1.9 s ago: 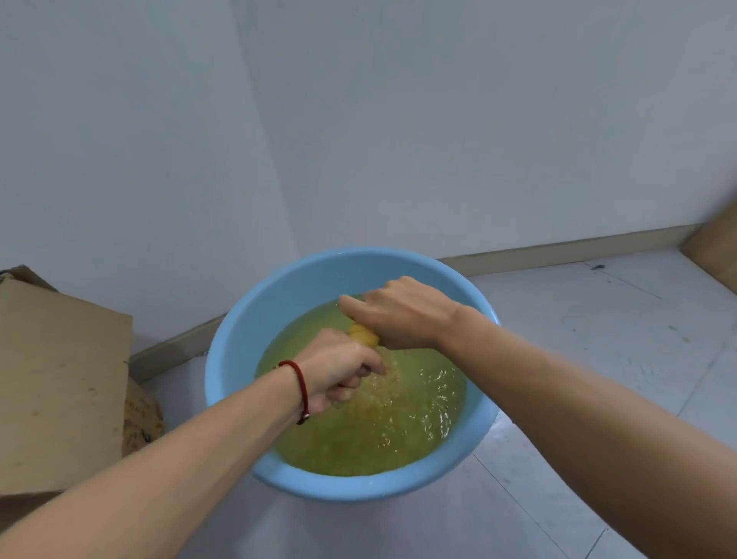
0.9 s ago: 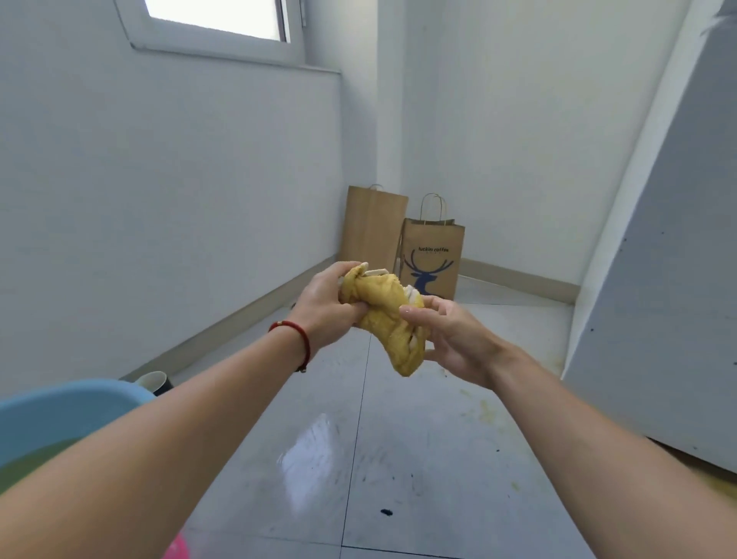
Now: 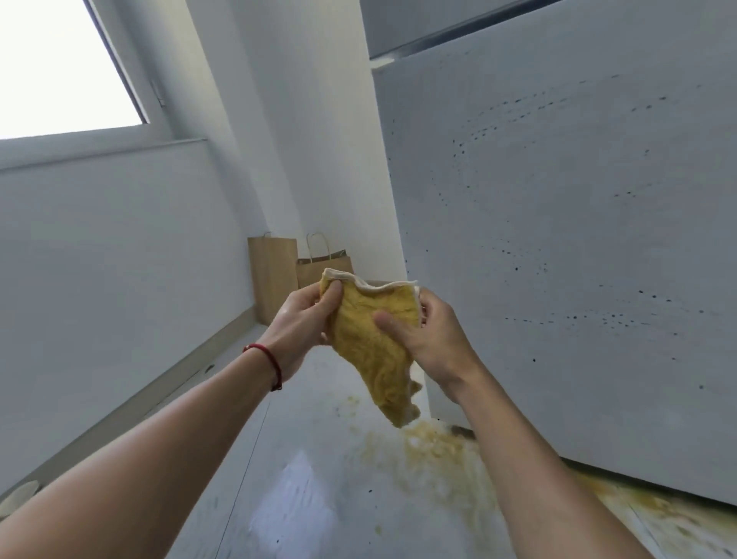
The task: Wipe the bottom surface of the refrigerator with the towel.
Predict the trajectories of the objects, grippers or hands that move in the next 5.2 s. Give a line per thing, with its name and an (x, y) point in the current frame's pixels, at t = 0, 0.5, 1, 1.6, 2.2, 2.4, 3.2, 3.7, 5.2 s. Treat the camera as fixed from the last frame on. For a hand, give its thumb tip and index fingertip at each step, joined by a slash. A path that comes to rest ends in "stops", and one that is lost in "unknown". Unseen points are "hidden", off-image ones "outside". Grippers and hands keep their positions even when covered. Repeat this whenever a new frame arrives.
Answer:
yellow and grey towel: (375, 340) (521, 348) (720, 426) (622, 386) (611, 348) (576, 318) (468, 87) (536, 44) outside
left hand: (343, 282)/(358, 292) (502, 237)/(526, 277) (638, 366)/(656, 398) (599, 348)/(593, 309) (576, 274)/(576, 288) (524, 253)/(513, 244) (370, 196)/(356, 163) (406, 169)/(398, 125) (519, 115)/(529, 69)
right hand: (374, 314)/(385, 299) (550, 327)/(527, 351) (715, 330)/(697, 331) (668, 393)/(668, 358) (727, 307)/(596, 321) (662, 288)/(582, 292) (437, 121)/(449, 47) (497, 104)/(494, 16) outside

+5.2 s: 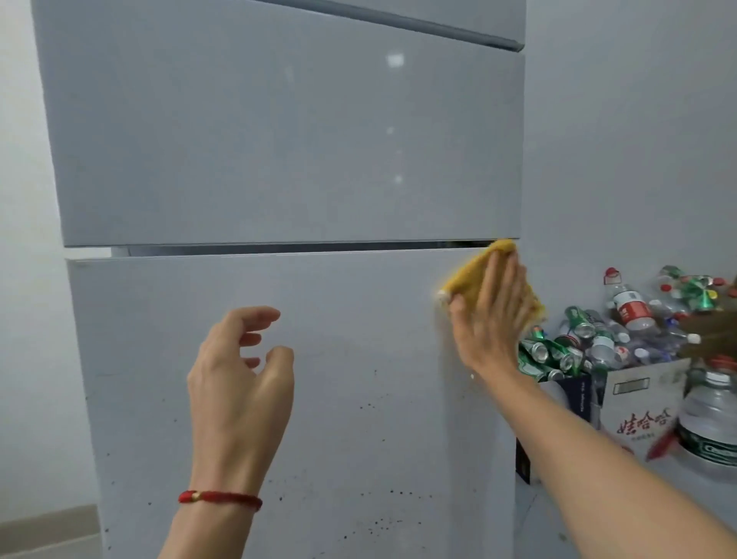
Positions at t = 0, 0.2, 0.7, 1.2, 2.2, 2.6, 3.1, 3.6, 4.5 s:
yellow and grey towel: (493, 290) (476, 330) (248, 344) (170, 320) (264, 401) (370, 398) (399, 382) (437, 415) (170, 408)
left hand: (274, 353)/(281, 314) (202, 398)/(208, 347) (129, 415)/(124, 367) (52, 407)/(46, 359) (60, 437)/(53, 390) (42, 461)/(36, 419) (213, 448)/(214, 390) (198, 458)/(190, 399) (132, 445)/(133, 415)
right hand: (456, 293)/(498, 257) (448, 307)/(501, 293) (228, 392)/(203, 325) (103, 361)/(114, 280) (238, 442)/(230, 374) (326, 380)/(386, 361) (370, 418)/(375, 353) (395, 407)/(444, 388) (122, 464)/(127, 399)

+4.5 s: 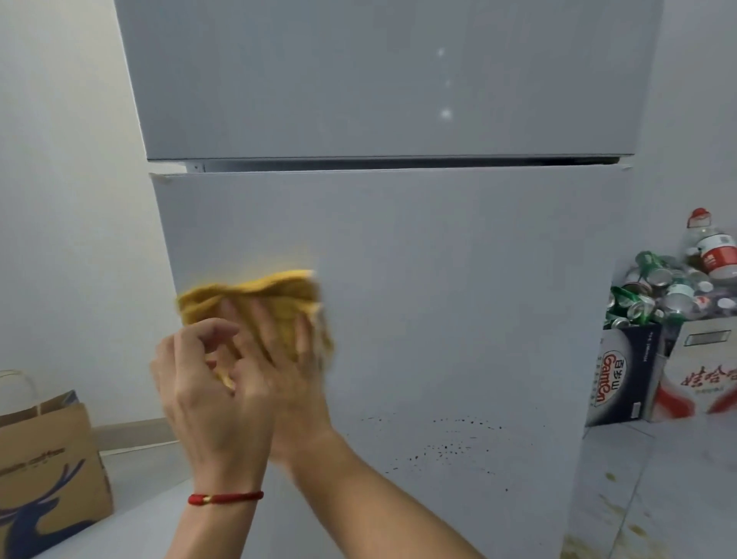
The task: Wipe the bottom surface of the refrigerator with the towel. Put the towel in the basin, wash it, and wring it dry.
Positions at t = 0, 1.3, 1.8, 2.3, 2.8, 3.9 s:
yellow and grey towel: (257, 328) (392, 349) (369, 349) (525, 336) (423, 367) outside
left hand: (234, 357)/(233, 330) (180, 377)/(170, 343) (132, 384)/(123, 353) (197, 387)/(199, 351) (189, 391)/(192, 358) outside
right hand: (221, 376)/(219, 318) (373, 385)/(369, 327) (308, 372)/(352, 325) (483, 359)/(510, 314) (376, 393)/(391, 347) outside

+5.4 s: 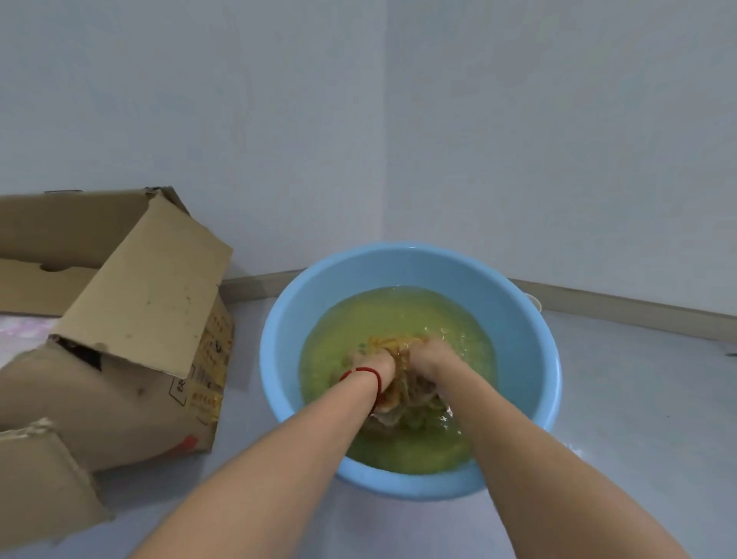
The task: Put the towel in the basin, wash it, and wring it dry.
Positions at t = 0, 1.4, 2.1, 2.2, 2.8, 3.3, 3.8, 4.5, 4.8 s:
yellow and grey towel: (397, 375) (390, 362) (393, 351) (395, 357) (396, 362) (398, 381) (398, 330) (399, 313) (412, 300)
left hand: (385, 346)/(362, 354) (372, 339)/(394, 361) (372, 327)/(398, 363) (379, 341)/(398, 356) (385, 335)/(402, 360) (377, 340)/(397, 359) (404, 294)/(401, 308) (362, 347)/(386, 327) (435, 354)/(432, 318)
right hand: (413, 357)/(423, 357) (384, 323)/(388, 339) (382, 313)/(392, 331) (377, 318)/(394, 342) (388, 325)/(389, 343) (394, 343)/(395, 363) (415, 299)/(420, 316) (417, 279)/(412, 261) (436, 270)/(417, 266)

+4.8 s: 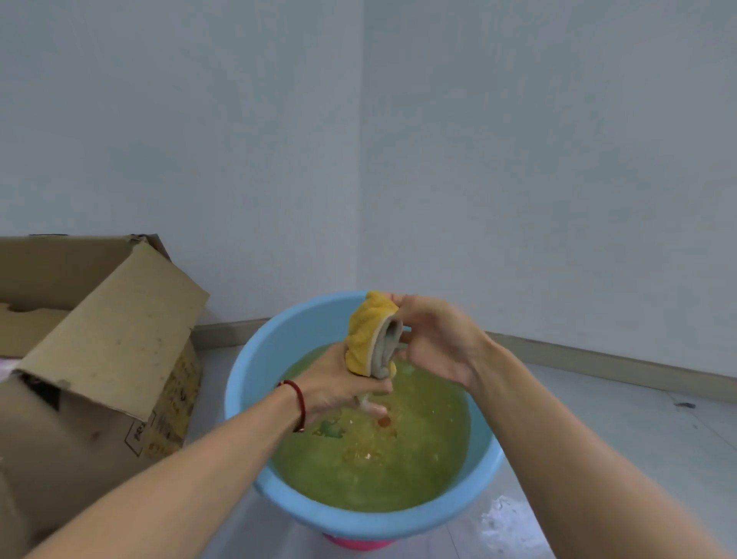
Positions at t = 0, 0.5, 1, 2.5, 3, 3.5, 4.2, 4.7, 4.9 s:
yellow and grey towel: (373, 340) (360, 374) (373, 374) (361, 379) (369, 380) (357, 368) (365, 388) (362, 388) (422, 371)
left hand: (394, 393)/(393, 359) (334, 363)/(337, 364) (348, 370)/(343, 369) (342, 378)/(343, 383) (351, 372)/(350, 369) (343, 346)/(351, 351) (364, 422)/(366, 420) (362, 425)/(368, 418) (428, 405)/(427, 395)
right hand: (392, 312)/(376, 308) (353, 413)/(366, 404) (372, 352)/(368, 361) (359, 412)/(367, 415) (354, 380)/(358, 376) (338, 400)/(362, 401) (397, 392)/(383, 374) (396, 388)/(385, 372) (430, 381)/(440, 364)

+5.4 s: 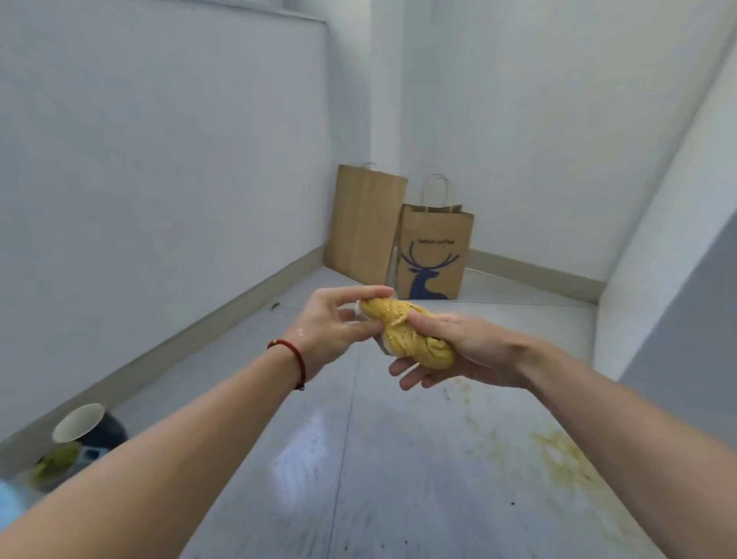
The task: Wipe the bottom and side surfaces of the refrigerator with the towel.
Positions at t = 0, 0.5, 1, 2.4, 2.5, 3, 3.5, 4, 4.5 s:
yellow and grey towel: (405, 330) (668, 396) outside outside outside outside outside outside outside
left hand: (385, 329)/(392, 292) (641, 365)/(670, 311) outside outside outside (617, 365)/(610, 392) (642, 427)/(663, 401) (668, 356)/(654, 379) outside
right hand: (410, 314)/(396, 344) (684, 381)/(675, 352) outside outside outside outside outside outside outside

